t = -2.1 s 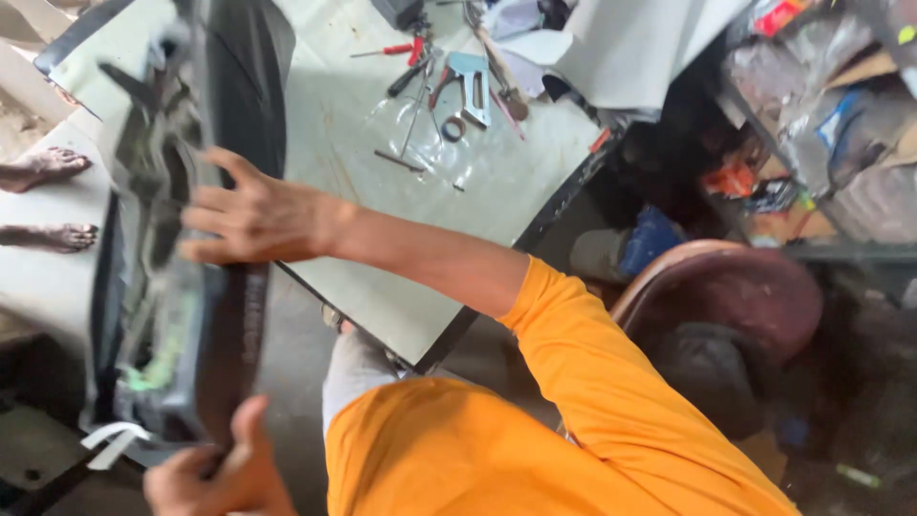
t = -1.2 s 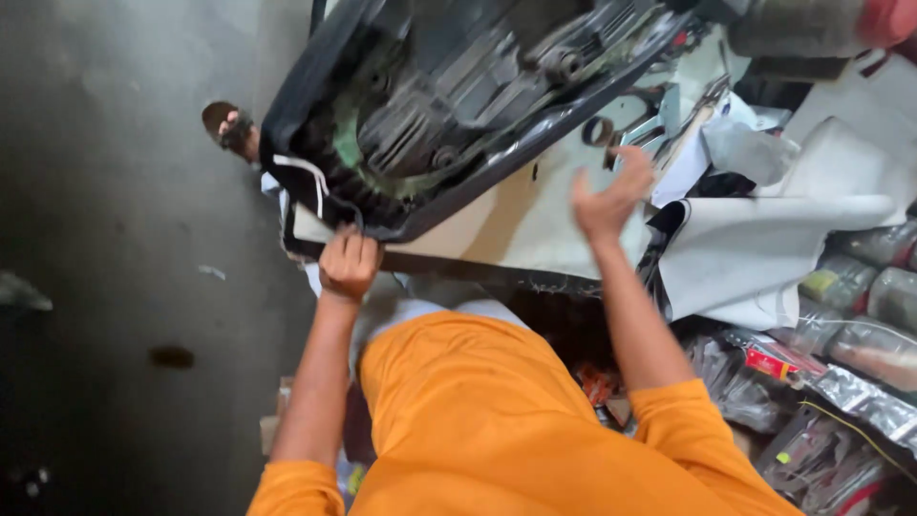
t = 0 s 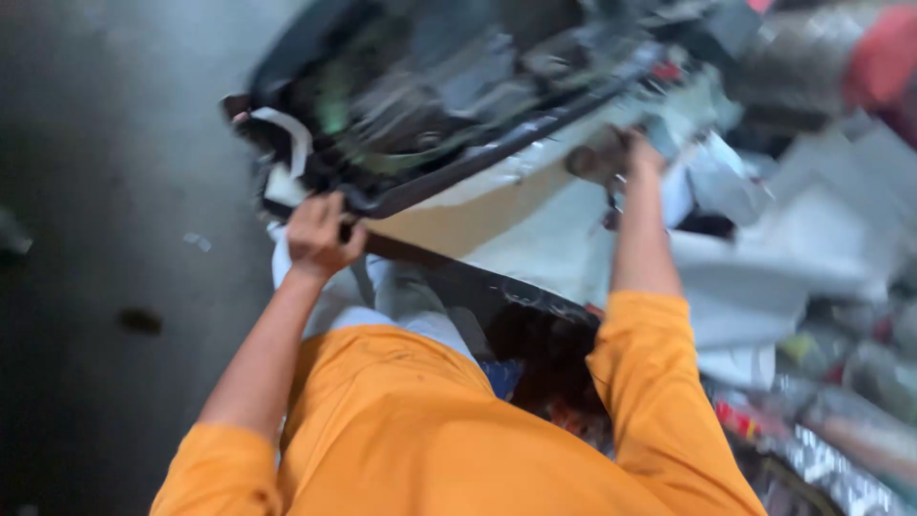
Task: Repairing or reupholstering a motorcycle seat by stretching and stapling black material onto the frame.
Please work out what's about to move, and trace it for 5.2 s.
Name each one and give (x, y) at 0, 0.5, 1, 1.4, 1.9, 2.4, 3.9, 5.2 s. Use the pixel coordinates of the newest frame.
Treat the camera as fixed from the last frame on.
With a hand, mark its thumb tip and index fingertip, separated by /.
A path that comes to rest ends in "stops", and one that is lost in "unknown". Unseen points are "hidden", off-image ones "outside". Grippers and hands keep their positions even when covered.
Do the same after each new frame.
black motorcycle seat: (458, 86) (485, 45) (468, 51) (485, 43) (493, 37) (491, 57) (414, 141) (440, 158)
metal staple gun: (652, 136) (404, 230) (410, 218) (401, 218) (407, 212) (528, 221) (567, 157) (567, 157)
left hand: (358, 224)/(340, 199) (374, 200)/(371, 175) (361, 208)/(370, 191) (358, 200)/(364, 185) (363, 202)/(371, 181) (368, 216)/(380, 189) (593, 163)/(580, 73) (533, 208)/(536, 155)
right hand: (624, 126)/(625, 134) (418, 260)/(415, 220) (396, 235)/(404, 208) (381, 233)/(399, 207) (391, 224)/(401, 204) (510, 246)/(531, 226) (436, 162)/(411, 162) (546, 119)/(543, 122)

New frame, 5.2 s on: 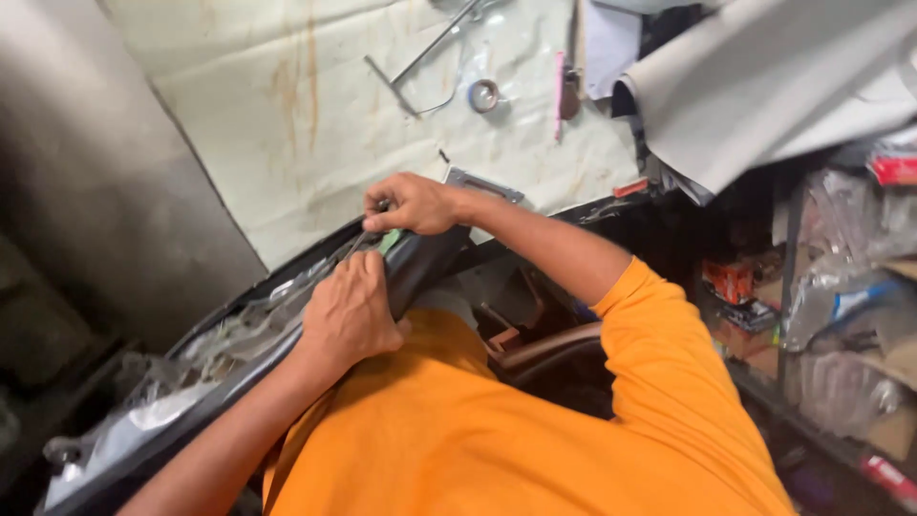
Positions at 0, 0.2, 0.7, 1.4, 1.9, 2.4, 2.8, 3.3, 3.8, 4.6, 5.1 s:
black motorcycle seat: (265, 358) (266, 355) (295, 376) (259, 363) (240, 335) (237, 346) (297, 375) (319, 334) (296, 346) (273, 339) (278, 328)
metal staple gun: (484, 188) (484, 188) (484, 188) (484, 188) (484, 188) (484, 188) (484, 188) (484, 188) (484, 188) (475, 272) (484, 273)
left hand: (404, 319)/(373, 270) (415, 309)/(384, 264) (407, 239)/(386, 273) (371, 220)/(360, 259) (415, 278)/(388, 234) (418, 280)/(404, 248) (436, 292)/(417, 265) (467, 317)/(454, 293) (451, 307)/(443, 281) (452, 310)/(444, 288) (457, 298)/(446, 280)
right hand: (367, 225)/(377, 219) (385, 226)/(394, 222) (381, 235)/(378, 230) (351, 217)/(346, 208) (351, 240)/(347, 236) (360, 237)/(360, 230) (468, 224)/(451, 239) (439, 272)/(407, 267) (467, 270)/(477, 225) (497, 287)/(490, 282) (475, 288)/(489, 287)

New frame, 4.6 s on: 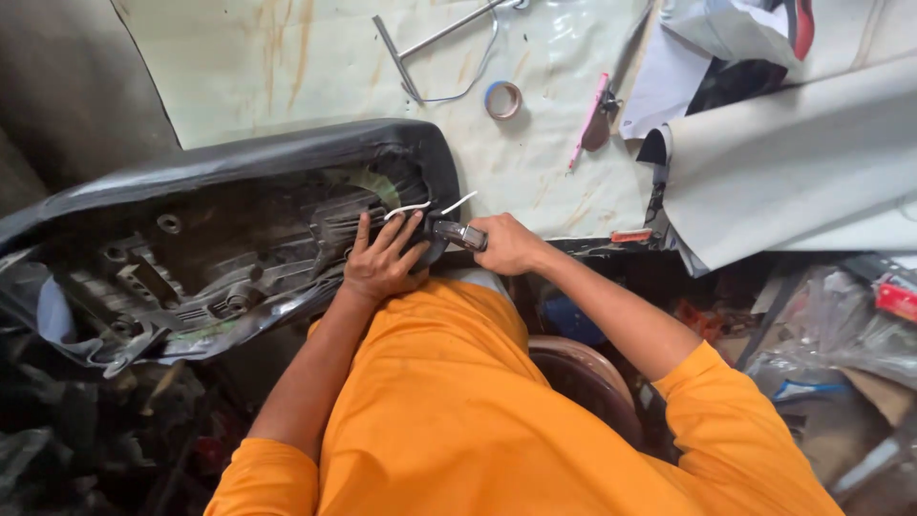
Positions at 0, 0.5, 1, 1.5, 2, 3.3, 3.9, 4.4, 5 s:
black motorcycle seat: (229, 247) (238, 237) (249, 251) (239, 245) (247, 251) (228, 247) (176, 163) (188, 122) (236, 153)
metal staple gun: (460, 234) (468, 231) (480, 247) (478, 232) (479, 234) (490, 111) stops
left hand: (425, 266)/(423, 242) (434, 255)/(428, 235) (429, 275)/(426, 252) (430, 268)/(427, 245) (419, 278)/(419, 256) (425, 262)/(425, 251) (171, 271)/(167, 236) (162, 243)/(154, 230) (259, 148)/(241, 102)
right hand: (477, 256)/(472, 248) (456, 250)/(469, 253) (500, 275)/(483, 247) (477, 251)/(488, 246) (502, 247)/(482, 229) (478, 249)/(495, 197) (419, 217)/(444, 158) (414, 192)/(449, 138) (325, 180)/(339, 140)

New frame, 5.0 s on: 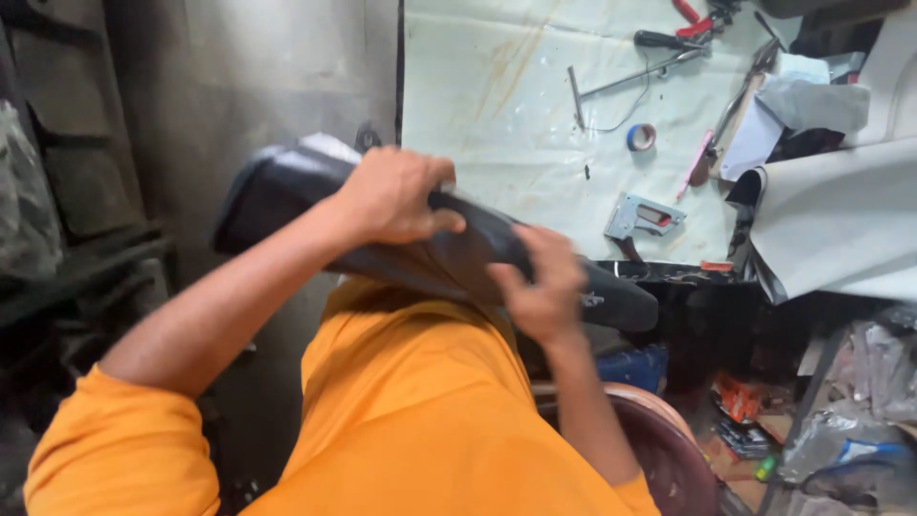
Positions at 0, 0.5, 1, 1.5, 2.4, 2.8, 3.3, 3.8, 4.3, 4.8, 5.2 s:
black motorcycle seat: (430, 236) (386, 219) (368, 207) (381, 224) (340, 215) (335, 221) (335, 219) (393, 202) (436, 196) (407, 201) (392, 214)
left hand: (457, 235)/(442, 192) (283, 192)/(265, 133) (266, 131)/(242, 116) (266, 171)/(255, 176) (291, 202)/(267, 171) (365, 243)/(341, 185) (341, 221)/(309, 192) (352, 254)/(327, 206) (402, 207)/(395, 157) (352, 206)/(355, 162) (335, 213)/(337, 173)
right hand: (502, 266)/(526, 233) (406, 217)/(434, 199) (408, 162)/(439, 168) (393, 175)/(416, 191) (370, 186)/(408, 210) (368, 176)/(397, 200) (346, 190)/(373, 208) (402, 226)/(420, 186) (415, 224)/(412, 172) (378, 211)/(369, 161) (372, 212)/(359, 169)

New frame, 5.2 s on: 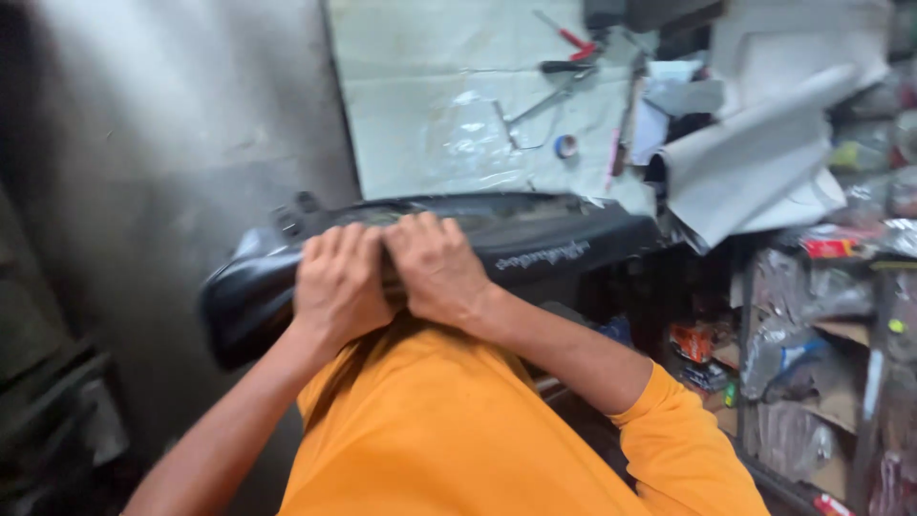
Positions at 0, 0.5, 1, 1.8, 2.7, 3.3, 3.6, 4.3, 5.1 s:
black motorcycle seat: (430, 258) (420, 218) (407, 226) (392, 230) (414, 206) (272, 265) (246, 102) (361, 211) (362, 231)
metal staple gun: (491, 143) (491, 143) (562, 243) (439, 297) (549, 250) stops
left hand: (378, 274)/(376, 239) (437, 309)/(437, 303) (430, 313)/(430, 305) (413, 326)/(410, 317) (452, 338)/(447, 320) (299, 355)/(283, 345) (198, 238)/(191, 204) (385, 150)/(348, 135) (384, 165)/(353, 168)
right hand: (411, 263)/(393, 229) (474, 280)/(465, 270) (564, 274)/(563, 237) (436, 331)/(453, 328) (458, 287)/(442, 276) (255, 288)/(240, 260) (359, 187)/(339, 157) (411, 283)/(421, 296) (403, 293)/(391, 264)

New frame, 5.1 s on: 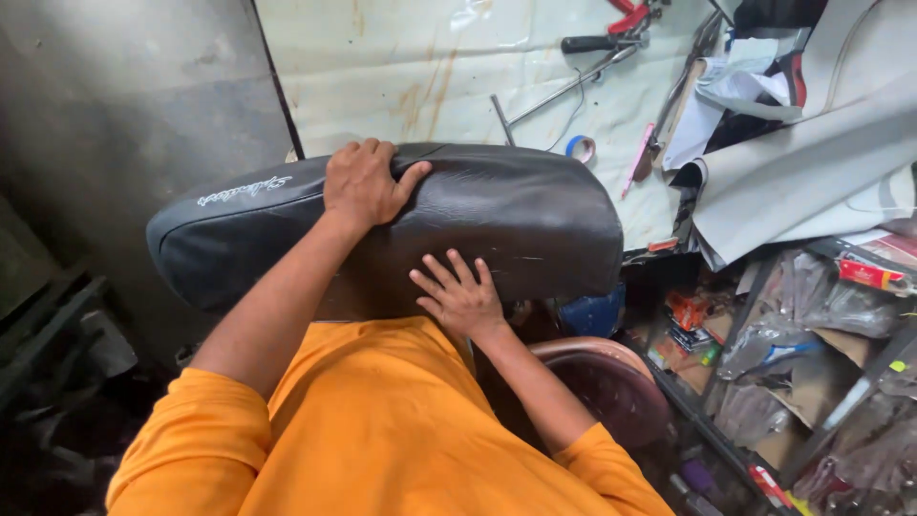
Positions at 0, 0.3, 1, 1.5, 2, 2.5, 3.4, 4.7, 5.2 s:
black motorcycle seat: (387, 229) (381, 224) (385, 241) (383, 242) (376, 257) (392, 274) (346, 312) (314, 344) (302, 319)
left hand: (425, 165)/(390, 154) (429, 259)/(369, 184) (428, 232)/(359, 177) (436, 222)/(369, 183) (432, 213)/(372, 197) (444, 220)/(381, 206) (458, 343)/(434, 320) (437, 338)/(436, 320) (430, 326)/(423, 325)
right hand: (419, 296)/(412, 267) (417, 293)/(417, 262) (443, 260)/(475, 175) (431, 229)/(475, 180) (434, 218)/(473, 182) (556, 248)/(592, 212) (455, 295)/(469, 300) (416, 281)/(438, 288) (414, 302)/(427, 309)

